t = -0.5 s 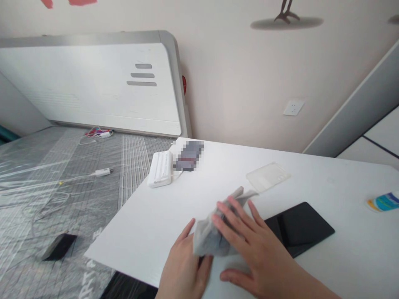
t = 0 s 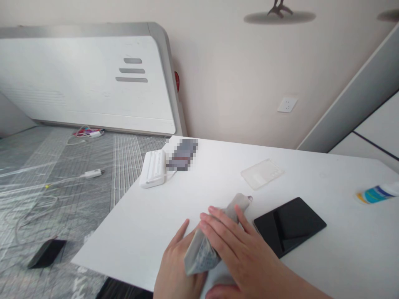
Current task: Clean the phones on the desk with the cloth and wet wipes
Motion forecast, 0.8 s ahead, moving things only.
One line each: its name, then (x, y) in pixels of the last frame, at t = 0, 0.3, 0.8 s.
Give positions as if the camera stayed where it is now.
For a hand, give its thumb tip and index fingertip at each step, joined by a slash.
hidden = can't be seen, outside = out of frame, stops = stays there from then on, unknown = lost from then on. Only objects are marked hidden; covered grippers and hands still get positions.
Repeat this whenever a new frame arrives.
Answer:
gray cleaning cloth: (213, 239) (227, 216) (206, 236)
left hand: (201, 250)/(215, 240) (208, 244)/(217, 235) (206, 245)/(214, 242)
right hand: (210, 286)/(205, 221) (213, 264)/(220, 200) (213, 296)/(202, 223)

